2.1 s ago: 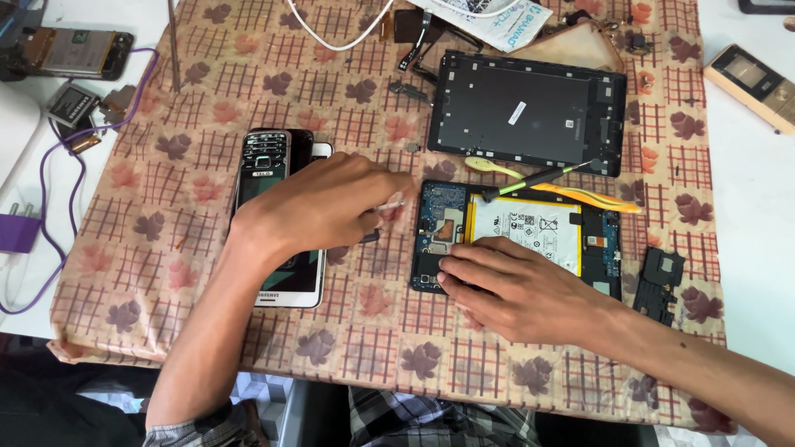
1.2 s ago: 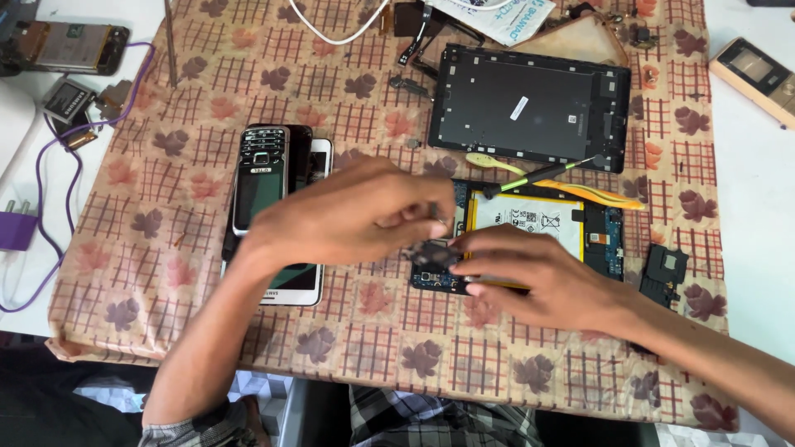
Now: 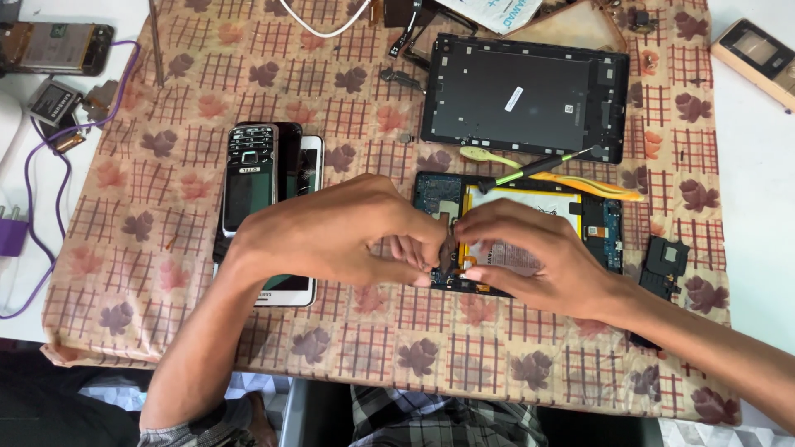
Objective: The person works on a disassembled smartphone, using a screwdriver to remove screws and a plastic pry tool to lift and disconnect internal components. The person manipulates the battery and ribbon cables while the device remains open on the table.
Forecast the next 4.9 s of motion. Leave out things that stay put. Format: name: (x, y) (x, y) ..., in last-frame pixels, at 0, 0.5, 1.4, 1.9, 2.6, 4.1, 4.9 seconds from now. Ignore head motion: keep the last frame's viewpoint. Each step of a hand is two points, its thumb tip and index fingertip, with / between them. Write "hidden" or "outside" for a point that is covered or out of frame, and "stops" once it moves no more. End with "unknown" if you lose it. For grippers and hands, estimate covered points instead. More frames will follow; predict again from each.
small metal shield plate: (446, 252) (450, 246) (453, 259) (445, 258) (454, 244) hidden (420, 266)
left hand: (412, 277)/(422, 271) (439, 256)/(458, 256) (434, 260)/(473, 226) (428, 274)/(453, 249) (441, 239)/(466, 223) (423, 218)/(456, 212) (392, 267)/(438, 243)
right hand: (471, 277)/(461, 245) (468, 289)/(451, 276) (472, 283)/(468, 272) (478, 274)/(478, 263) (498, 240)/(493, 231) (499, 234)/(494, 205) (495, 246)/(483, 236)

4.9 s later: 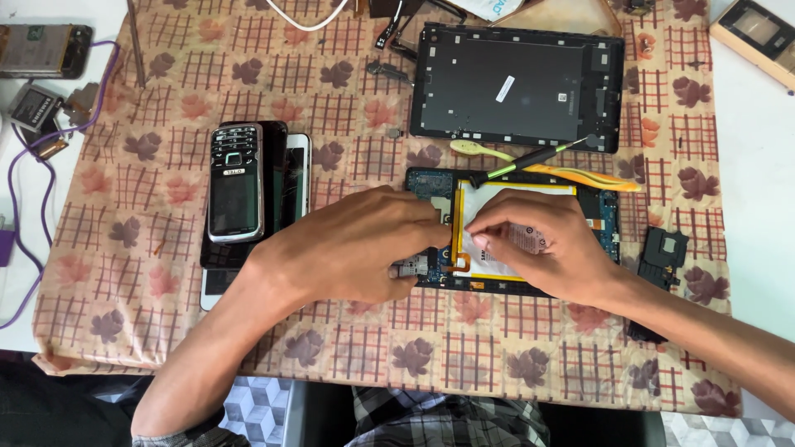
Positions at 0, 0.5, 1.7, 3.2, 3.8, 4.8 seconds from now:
small metal shield plate: (414, 264) (416, 264) (427, 261) (438, 267) (439, 269) hidden
left hand: (385, 266)/(431, 240) (384, 283)/(433, 240) (403, 272)/(436, 243) (405, 246)/(443, 249) (421, 295)/(415, 268) (404, 265)/(424, 264)
right hand: (489, 242)/(477, 232) (463, 308)/(459, 274) (468, 306)/(457, 276) (479, 272)/(465, 274) (478, 275)/(468, 274) (489, 245)/(473, 242)

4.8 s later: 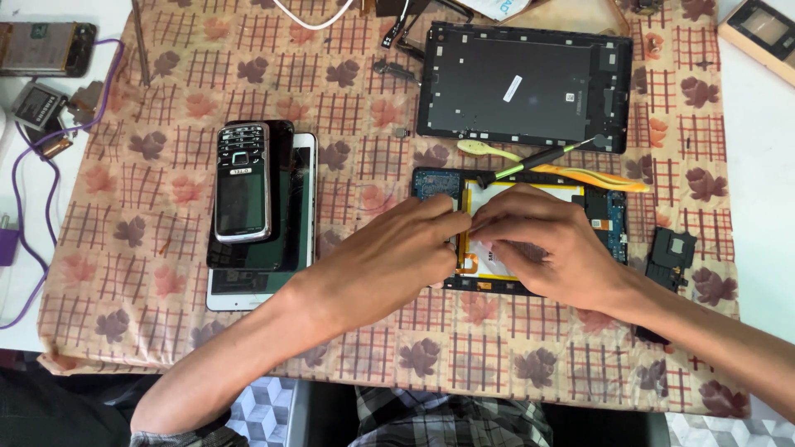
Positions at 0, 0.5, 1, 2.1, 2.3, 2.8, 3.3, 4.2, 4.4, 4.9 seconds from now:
green and black screwdriver: (534, 159) (534, 159) (528, 164) (581, 115) (573, 120) (562, 132) (549, 56) (532, 69) (541, 63) (495, 158)
left hand: (410, 265)/(429, 264) (404, 257)/(427, 270) (422, 259)/(446, 260) (405, 283)/(417, 286) (403, 284)/(425, 284) (413, 291)/(418, 299) (396, 265)/(437, 277) (393, 263)/(415, 284) (394, 264)/(416, 287) (384, 281)/(412, 292)
right hand: (495, 246)/(479, 242) (541, 188)/(529, 196) (554, 172)/(536, 154) (557, 148)/(640, 40) (554, 149)/(629, 46) (542, 159)/(613, 62) (529, 85)/outside (517, 90)/(575, 14) (521, 84)/(593, 8) (488, 176)/(530, 97)

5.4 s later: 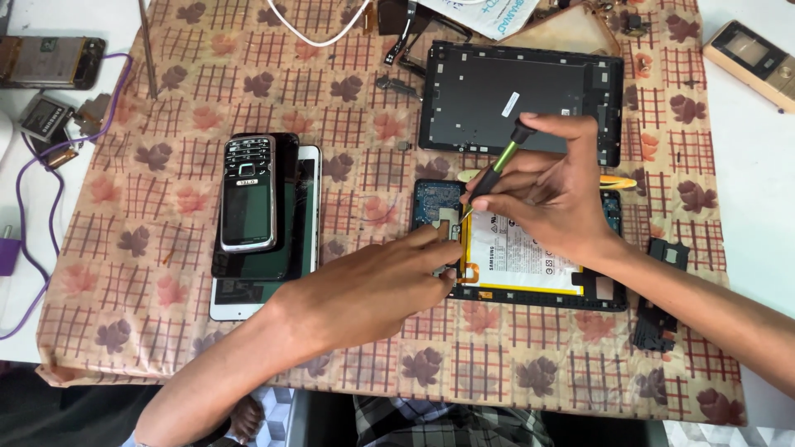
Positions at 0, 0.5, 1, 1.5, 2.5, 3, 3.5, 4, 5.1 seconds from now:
green and black screwdriver: (493, 175) (494, 178) (506, 165) (527, 149) (530, 151) (529, 156) (525, 160) (525, 160) (514, 165)
left hand: (379, 287)/(407, 303) (380, 288)/(406, 306) (429, 268)/(448, 276) (467, 223)/(464, 209) (463, 216)/(462, 210) (459, 217)/(458, 213) (456, 216)/(456, 214) (464, 219)/(465, 210) (423, 276)/(441, 248)
right hand: (485, 194)/(524, 123) (487, 194)/(525, 127) (490, 186)/(544, 114) (506, 168)/(579, 103) (508, 172)/(583, 108) (504, 175)/(582, 112) (505, 179)/(579, 111) (503, 178)/(578, 107) (500, 179)/(566, 110)

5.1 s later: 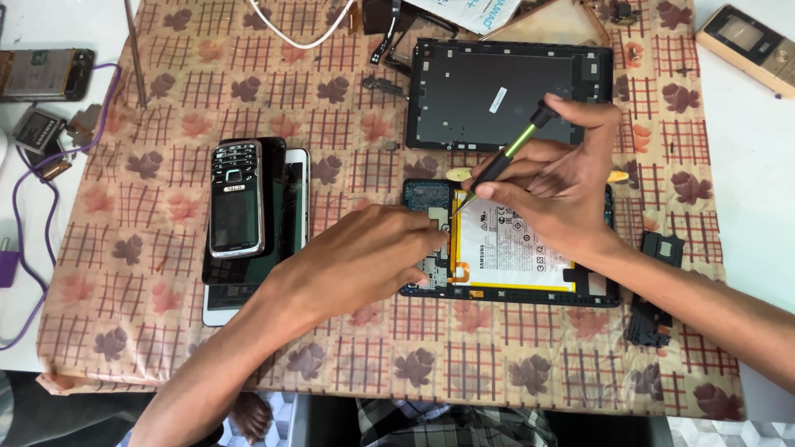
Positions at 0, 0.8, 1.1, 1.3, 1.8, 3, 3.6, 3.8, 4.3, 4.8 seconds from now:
green and black screwdriver: (499, 163) (481, 182) (480, 183) (477, 181) (473, 179) (470, 191) (472, 194) (469, 204) (486, 175) (506, 147)
left hand: (414, 277)/(431, 248) (406, 271)/(427, 264) (410, 277)/(428, 264) (409, 277)/(425, 265) (418, 285)/(427, 267) (413, 281)/(416, 273) (417, 280)/(420, 275) (417, 277)/(422, 271) (434, 259)/(441, 252) (448, 226)/(454, 209)
right hand: (487, 177)/(547, 105) (472, 203)/(512, 136) (470, 206)/(507, 138) (467, 210)/(499, 135) (466, 208)/(494, 131) (464, 217)/(490, 149) (467, 221)/(490, 162) (466, 231)/(479, 178) (475, 198)/(521, 124) (488, 174)/(552, 91)

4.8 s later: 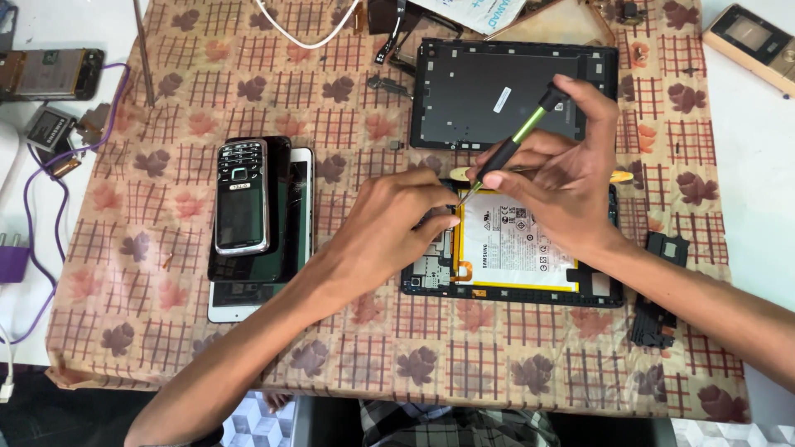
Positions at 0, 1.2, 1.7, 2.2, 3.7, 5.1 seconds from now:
green and black screwdriver: (509, 147) (518, 142) (518, 144) (518, 145) (489, 175) (471, 195)
left hand: (450, 225)/(457, 208) (455, 213)/(457, 204) (455, 216)/(456, 205) (456, 213)/(455, 204) (428, 273)/(438, 246) (428, 274)/(427, 263)
right hand: (491, 174)/(556, 90) (496, 167)/(568, 90) (497, 167)/(570, 92) (495, 171)/(569, 93) (479, 200)/(520, 122) (465, 222)/(483, 158)

